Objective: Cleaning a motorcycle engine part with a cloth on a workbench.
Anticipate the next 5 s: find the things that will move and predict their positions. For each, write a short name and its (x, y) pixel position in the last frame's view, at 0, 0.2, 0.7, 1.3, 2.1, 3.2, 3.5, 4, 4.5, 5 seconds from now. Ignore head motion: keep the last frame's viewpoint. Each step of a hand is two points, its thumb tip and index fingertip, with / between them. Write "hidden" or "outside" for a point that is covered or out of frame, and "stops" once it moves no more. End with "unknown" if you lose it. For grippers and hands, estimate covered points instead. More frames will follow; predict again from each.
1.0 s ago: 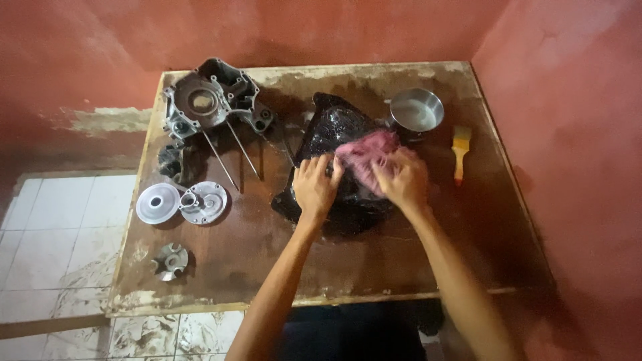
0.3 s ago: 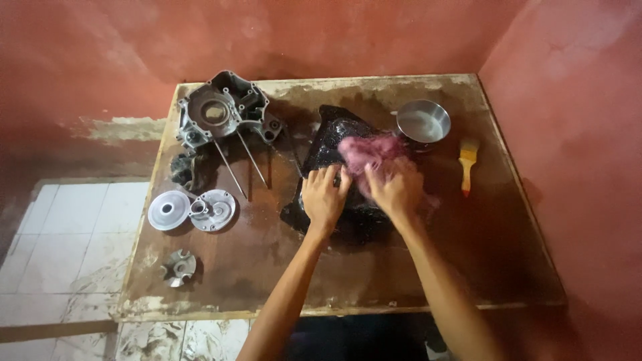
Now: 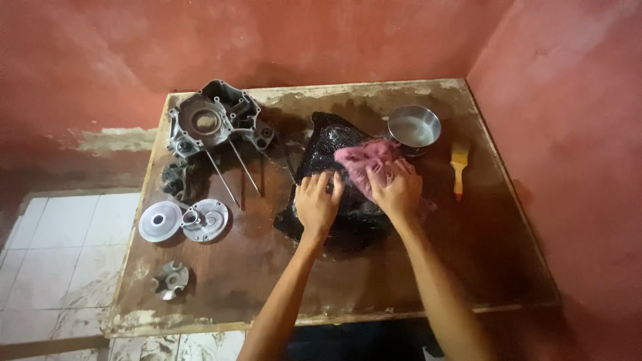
pink cloth: (367, 162) (363, 169) (361, 178) (374, 155) (365, 166) (372, 154) (369, 168) (375, 159) (366, 163) (362, 175)
right hand: (368, 168)/(384, 165) (364, 178)/(375, 182) (360, 186)/(368, 176) (370, 158)/(391, 149) (361, 169)/(374, 171) (371, 158)/(385, 147) (371, 176)/(384, 171) (375, 168)/(389, 167) (361, 171)/(372, 170) (360, 185)/(370, 181)

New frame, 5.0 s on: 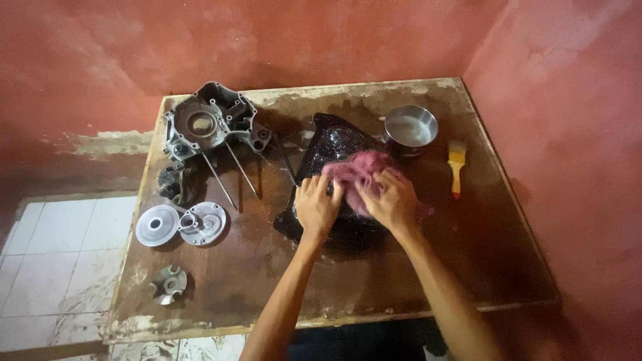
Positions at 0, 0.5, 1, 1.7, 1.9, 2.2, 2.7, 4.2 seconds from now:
pink cloth: (360, 175) (360, 175) (371, 159) (363, 175) (366, 167) (380, 160) (383, 161) (359, 178)
right hand: (359, 185)/(369, 181) (360, 181)/(368, 174) (372, 165)/(382, 169) (365, 180)/(377, 178) (360, 175)/(379, 170) (383, 164)/(394, 165) (384, 164)/(399, 156) (361, 192)/(369, 186)

